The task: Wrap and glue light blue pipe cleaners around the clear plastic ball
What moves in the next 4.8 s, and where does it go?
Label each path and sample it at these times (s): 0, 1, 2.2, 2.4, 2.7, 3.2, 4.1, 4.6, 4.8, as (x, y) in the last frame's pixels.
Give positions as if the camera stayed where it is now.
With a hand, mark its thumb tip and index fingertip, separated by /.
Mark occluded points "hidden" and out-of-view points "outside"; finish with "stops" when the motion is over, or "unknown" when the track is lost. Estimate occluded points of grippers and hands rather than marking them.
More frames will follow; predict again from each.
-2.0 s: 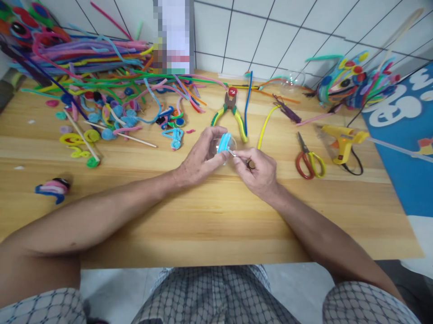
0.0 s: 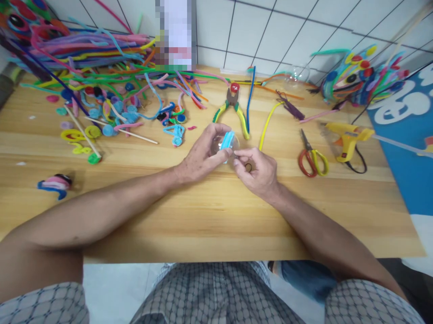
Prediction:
clear plastic ball wrapped with light blue pipe cleaners: (227, 144) (227, 143) (225, 142) (226, 143) (228, 147) (229, 149) (227, 147) (221, 137) (222, 137)
small silver scissors: (242, 160) (241, 160) (267, 136) hidden hidden hidden hidden hidden hidden
left hand: (232, 151)/(230, 134) (232, 151)/(230, 134) (232, 149)/(229, 133) (232, 148)/(230, 133) (230, 159)/(234, 133) (230, 162)/(237, 140) (229, 147)/(226, 132) (213, 121)/(225, 125) (213, 121)/(225, 124)
right hand: (237, 159)/(233, 156) (237, 159)/(233, 157) (265, 139)/(265, 136) (268, 137)/(269, 136) (255, 141)/(252, 138) (243, 147)/(237, 144) (244, 148)/(237, 138) (248, 149)/(248, 136) (248, 150)/(251, 130)

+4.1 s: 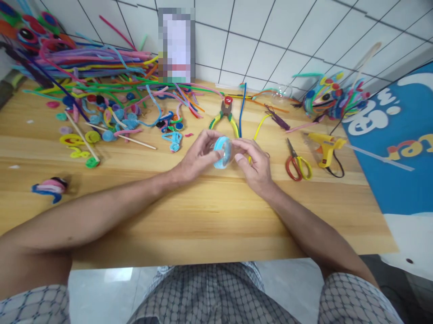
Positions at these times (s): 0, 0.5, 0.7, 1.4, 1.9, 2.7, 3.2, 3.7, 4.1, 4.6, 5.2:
clear plastic ball wrapped with light blue pipe cleaners: (222, 152) (216, 143) (217, 144) (218, 146) (220, 153) (222, 158) (226, 163) (225, 162) (223, 160) stops
left hand: (224, 153)/(221, 139) (209, 129)/(220, 133) (209, 129)/(220, 132) (211, 130)/(221, 136) (213, 136)/(223, 143) (217, 145)/(221, 145) (232, 165)/(229, 152) (231, 168)/(228, 152) (230, 166)/(228, 150) stops
right hand: (237, 153)/(230, 144) (241, 154)/(240, 143) (241, 156)/(243, 138) (240, 156)/(237, 150) (242, 145)/(242, 150) (256, 153)/(252, 151) (262, 143)/(264, 149) (269, 117)/(270, 124) (254, 125)/(256, 127) (240, 150)/(241, 145) (238, 149)/(237, 145)

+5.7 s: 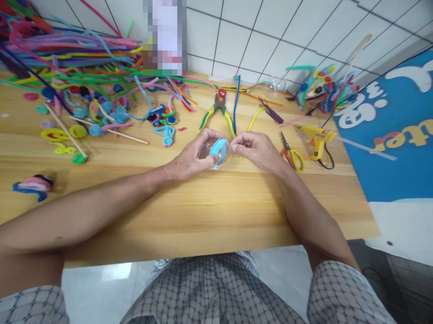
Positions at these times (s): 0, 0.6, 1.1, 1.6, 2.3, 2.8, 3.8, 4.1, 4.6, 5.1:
clear plastic ball wrapped with light blue pipe cleaners: (216, 152) (218, 152) (218, 151) (218, 152) (219, 152) (219, 154) (213, 145) (210, 144) stops
left hand: (225, 161)/(221, 141) (225, 161)/(222, 142) (224, 161)/(222, 142) (226, 160)/(222, 142) (226, 161)/(222, 143) (225, 161)/(223, 144) (208, 131)/(215, 133) (202, 126)/(215, 134) stops
right hand: (231, 148)/(232, 149) (231, 142)/(234, 141) (247, 128)/(254, 134) (245, 130)/(250, 137) (241, 166)/(246, 165) (237, 129)/(243, 134) (233, 147)/(236, 142) (241, 144)/(241, 147) (216, 162)/(229, 142) (227, 148)/(235, 153)

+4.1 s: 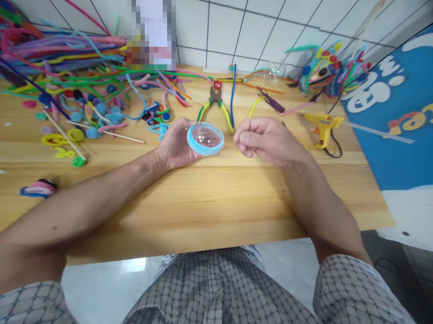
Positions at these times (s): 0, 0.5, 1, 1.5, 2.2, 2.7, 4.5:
left hand: (196, 121)/(210, 128) (197, 118)/(213, 130) (197, 119)/(212, 131) (201, 124)/(211, 133) (202, 125)/(215, 139) (200, 123)/(217, 139) unknown
right hand: (234, 136)/(236, 140) (213, 158)/(225, 136) (223, 142)/(231, 146) (216, 149)/(225, 153) (246, 107)/(255, 122) (262, 98)/(272, 107) (240, 128)/(238, 139)

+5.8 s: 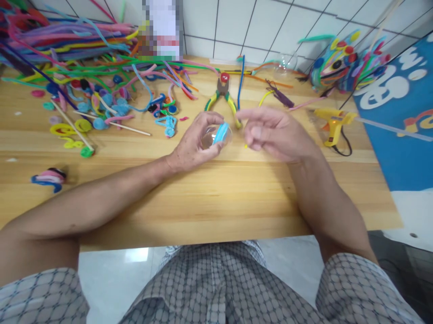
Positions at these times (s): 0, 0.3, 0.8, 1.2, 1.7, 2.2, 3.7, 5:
left hand: (226, 148)/(223, 125) (218, 132)/(216, 115) (234, 145)/(226, 113) (236, 145)/(229, 137) (215, 96)/(208, 110) (239, 135)/(233, 146) (240, 183)/(243, 189) (240, 182)/(243, 186)
right hand: (246, 132)/(232, 123) (257, 101)/(261, 86) (249, 112)/(238, 101) (226, 135)/(216, 115) (258, 104)/(243, 117) (230, 138)/(225, 138) (294, 96)/(299, 92) (285, 106)/(289, 108)

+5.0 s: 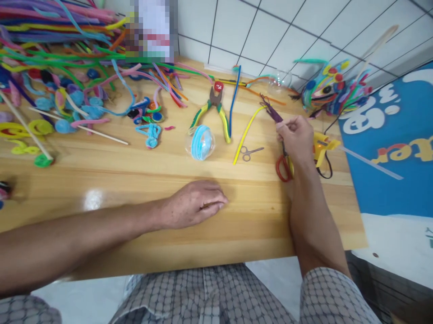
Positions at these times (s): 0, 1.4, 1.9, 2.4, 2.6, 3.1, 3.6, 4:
clear plastic ball wrapped with light blue pipe cleaners: (201, 143) (201, 143) (199, 141) (205, 142) (208, 146) stops
left hand: (224, 204)/(226, 208) (225, 212)/(227, 214) (207, 150)/(198, 114) (210, 155)/(209, 128) (212, 160)/(214, 133) (212, 166)/(213, 133) (214, 169)/(215, 135) (208, 159)/(213, 133)
right hand: (276, 124)/(280, 127) (262, 133)/(262, 135) (270, 135)/(268, 131) (215, 141)/(221, 127) (208, 148)/(213, 133) (207, 152)/(213, 136) (208, 153)/(214, 137) (213, 156)/(213, 135)

